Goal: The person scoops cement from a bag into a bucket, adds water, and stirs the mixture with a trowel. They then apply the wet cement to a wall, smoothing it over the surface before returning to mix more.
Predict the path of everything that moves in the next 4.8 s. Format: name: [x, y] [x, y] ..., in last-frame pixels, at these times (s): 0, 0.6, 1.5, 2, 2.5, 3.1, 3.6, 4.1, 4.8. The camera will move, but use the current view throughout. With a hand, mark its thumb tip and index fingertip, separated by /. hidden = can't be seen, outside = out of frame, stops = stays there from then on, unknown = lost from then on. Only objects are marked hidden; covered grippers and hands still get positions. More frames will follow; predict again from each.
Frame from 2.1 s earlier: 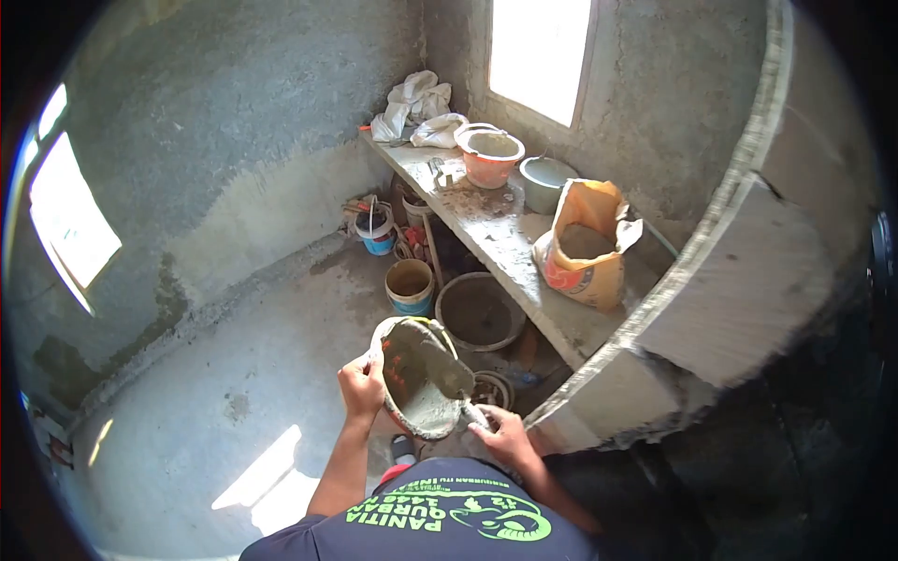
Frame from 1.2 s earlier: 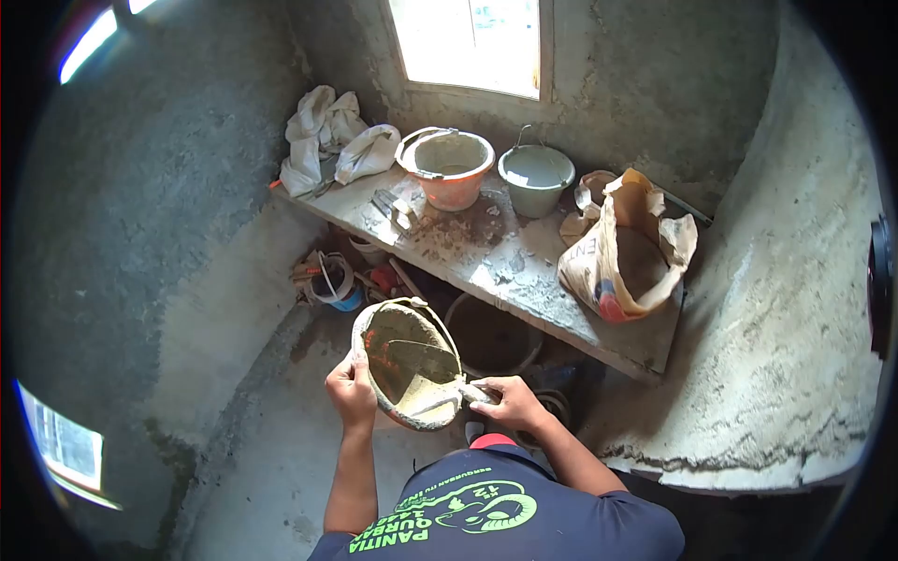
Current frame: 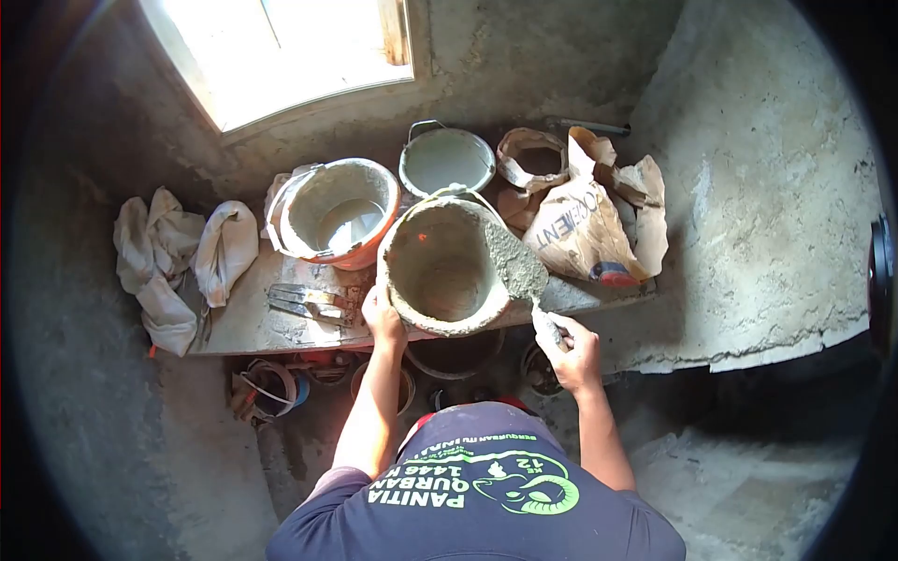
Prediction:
pointed cement trowel: [530, 289] [513, 298] [507, 307] [505, 307] [492, 290] [528, 267] [501, 261] [474, 273] [477, 254]
left hand: [381, 281]/[394, 282] [369, 311]/[374, 266] [351, 346]/[350, 320] [372, 341]/[363, 316] [383, 344]/[367, 323] [417, 334]/[407, 324] [421, 342]/[405, 340] [298, 275]/[290, 270] [300, 174]/[292, 171]
right hand: [542, 335]/[549, 318] [514, 332]/[514, 327] [510, 343]/[511, 336] [518, 344]/[515, 338] [537, 329]/[532, 312] [582, 284]/[567, 272] [564, 274]/[551, 252] [493, 255]/[480, 252] [344, 286]/[353, 278]

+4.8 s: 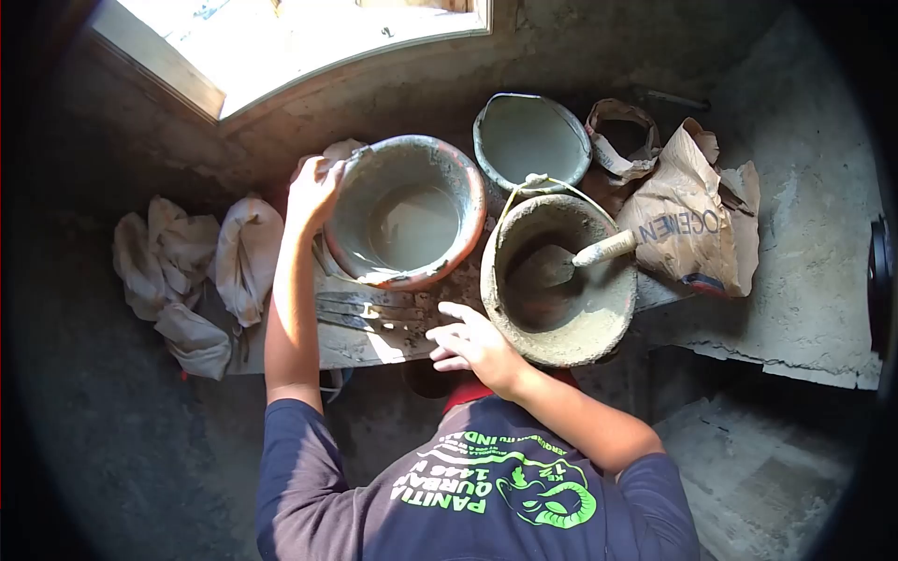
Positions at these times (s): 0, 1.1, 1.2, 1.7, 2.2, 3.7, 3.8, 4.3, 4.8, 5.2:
orange plastic water bucket: [404, 213] [419, 246] [444, 254] [504, 284] [524, 297] [571, 285] [573, 285] [562, 281] stops
left hand: [341, 165]/[325, 158] [361, 106]/[335, 139] [386, 108]/[351, 138] [473, 130]/[417, 156] [512, 143]/[448, 157] [569, 124]/[504, 120] [569, 123]/[502, 113] [561, 124]/[491, 110] [563, 116]/[494, 118] [563, 122]/[496, 124]
right hand: [444, 336]/[443, 311] [496, 317]/[458, 325] [516, 325]/[476, 335] [550, 354]/[512, 369] [548, 372]/[515, 386] [580, 368]/[551, 380] [584, 366]/[554, 377] [572, 367]/[544, 374] [564, 369]/[539, 376] [562, 372]/[536, 378]

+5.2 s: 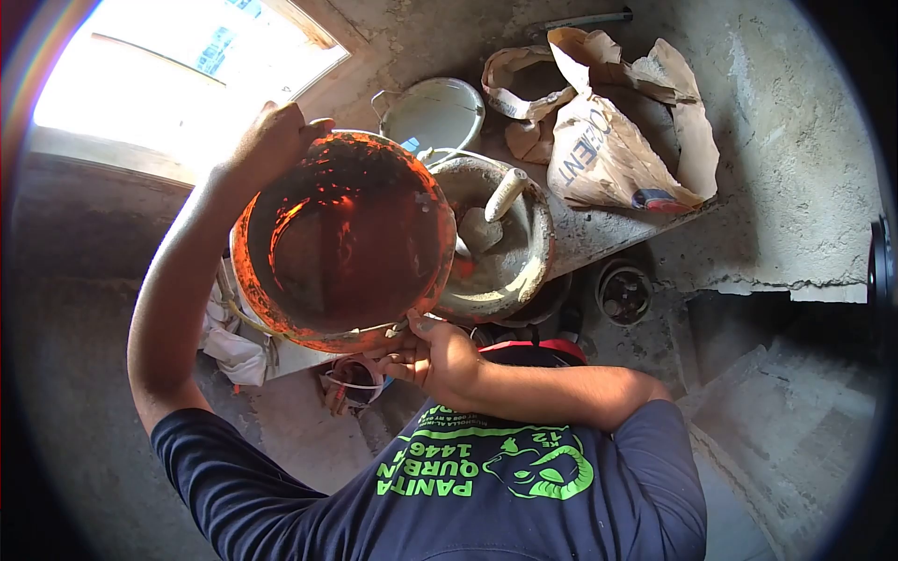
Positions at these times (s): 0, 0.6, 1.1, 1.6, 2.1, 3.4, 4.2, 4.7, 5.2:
cement-crusted mixing bucket: [490, 238] [490, 238] [490, 238] [490, 238] [490, 238] [490, 238] [497, 236] [489, 233] [469, 240]
pointed cement trowel: [492, 213] [492, 213] [492, 213] [492, 213] [492, 213] [485, 215] [505, 257] [514, 256] [494, 216]
orange plastic water bucket: [344, 240] [343, 240] [343, 239] [345, 241] [321, 265] [335, 225] stops
left hand: [334, 120]/[295, 148] [340, 126]/[299, 146] [343, 124]/[304, 148] [310, 130]/[289, 152] [262, 228]/[262, 254] [366, 282]/[386, 291] [408, 254]/[430, 257] [407, 252]/[428, 243] [381, 274]/[406, 271]
right hand: [413, 317]/[384, 324] [408, 314]/[379, 327] [410, 320]/[380, 321] [416, 304]/[385, 324] [347, 298]/[351, 304] [505, 193]/[505, 162] [547, 276]/[536, 255] [538, 269]/[540, 251] [524, 231]/[518, 211]

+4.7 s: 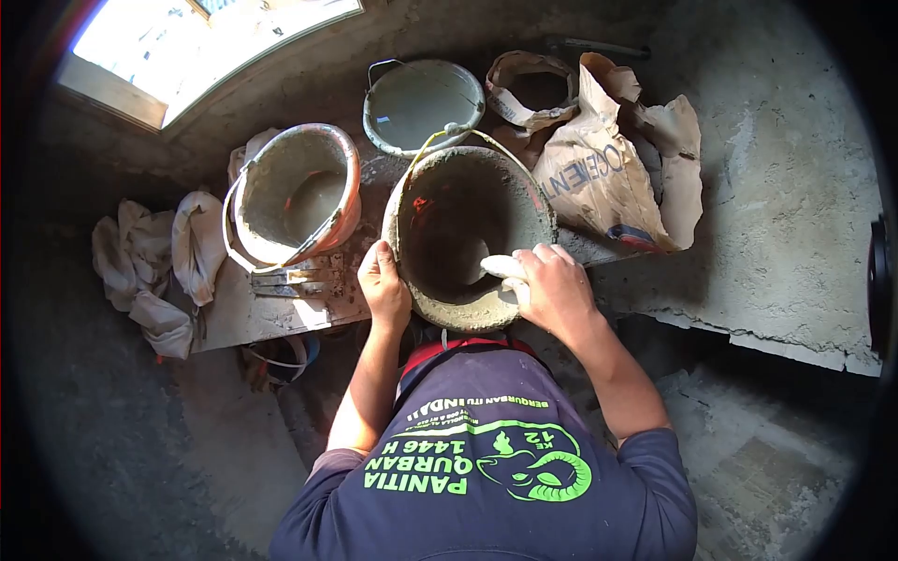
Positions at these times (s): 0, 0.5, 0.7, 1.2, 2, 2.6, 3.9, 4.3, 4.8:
cement-crusted mixing bucket: [469, 237] [443, 239] stops
pointed cement trowel: [491, 265] [485, 224] [495, 228] [472, 232] [464, 237] [464, 237] hidden hidden hidden
orange plastic water bucket: [296, 195] [296, 195] [296, 195] [296, 195] [285, 197] [231, 213] outside [798, 489] [839, 414]
left hand: [383, 244]/[406, 238] [342, 260]/[368, 260] [352, 331]/[363, 336] [334, 332]/[341, 314] [241, 243]/[246, 251] [197, 257]/[202, 253] [611, 409]/[607, 399] [653, 387]/[642, 383] [766, 384]/[763, 378]
right hand: [519, 285]/[523, 267] [519, 248]/[519, 227] [530, 259]/[525, 234] [509, 249]/[508, 223] [315, 276]/[308, 248] [208, 175]/[225, 195] [743, 551]/[731, 550] [788, 493]/[782, 491] [822, 429]/[820, 425]

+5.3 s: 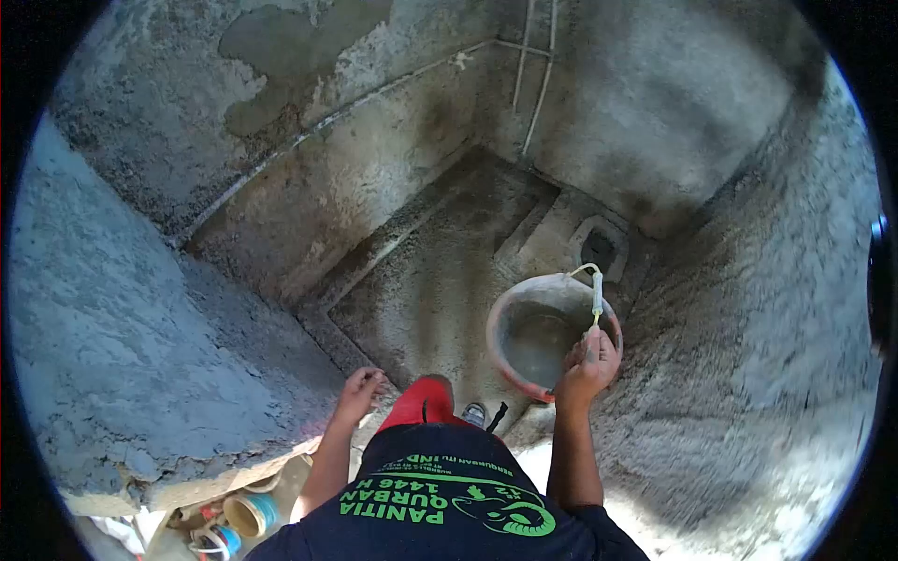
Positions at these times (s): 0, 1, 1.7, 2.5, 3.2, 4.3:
orange plastic water bucket: [550, 337] [489, 38] [485, 79] [475, 108] [472, 112] hidden
left hand: [380, 377]/[383, 375] [474, 99]/[471, 94] [467, 61]/[464, 59] [452, 109]/[449, 104] [458, 137]/[453, 134] [420, 409]/[415, 411]
right hand: [597, 330]/[582, 352] [504, 134]/[506, 146] [466, 158]/[469, 163] [465, 174]/[469, 178] [462, 225]/[460, 220] [407, 318]/[389, 324]

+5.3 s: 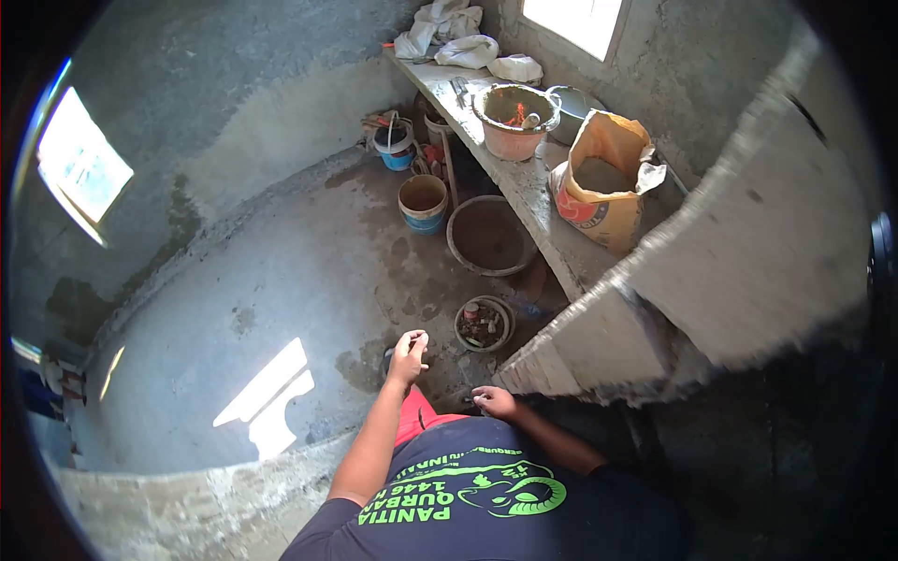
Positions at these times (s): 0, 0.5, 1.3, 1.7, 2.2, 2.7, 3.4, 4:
cement-crusted mixing bucket: [515, 122] [515, 122] [515, 122] [515, 122] [515, 122] [515, 122] [533, 134] [534, 138]
pointed cement trowel: hidden hidden [527, 133] [527, 133] [527, 133] [528, 133] [551, 138] [542, 151]
left hand: [425, 335]/[425, 332] [389, 244]/[392, 246] [386, 150]/[389, 156] [409, 131]/[410, 135] [447, 99]/[450, 106] [479, 92]/[492, 104] [489, 110]/[502, 125] [487, 105]/[492, 114]
right hand: [473, 399]/[472, 394] [457, 331]/[464, 328] [436, 224]/[441, 225] [446, 203]/[453, 206] [471, 158]/[478, 162] [526, 111]/[543, 116] [551, 120]/[554, 116] [533, 144]/[549, 141]

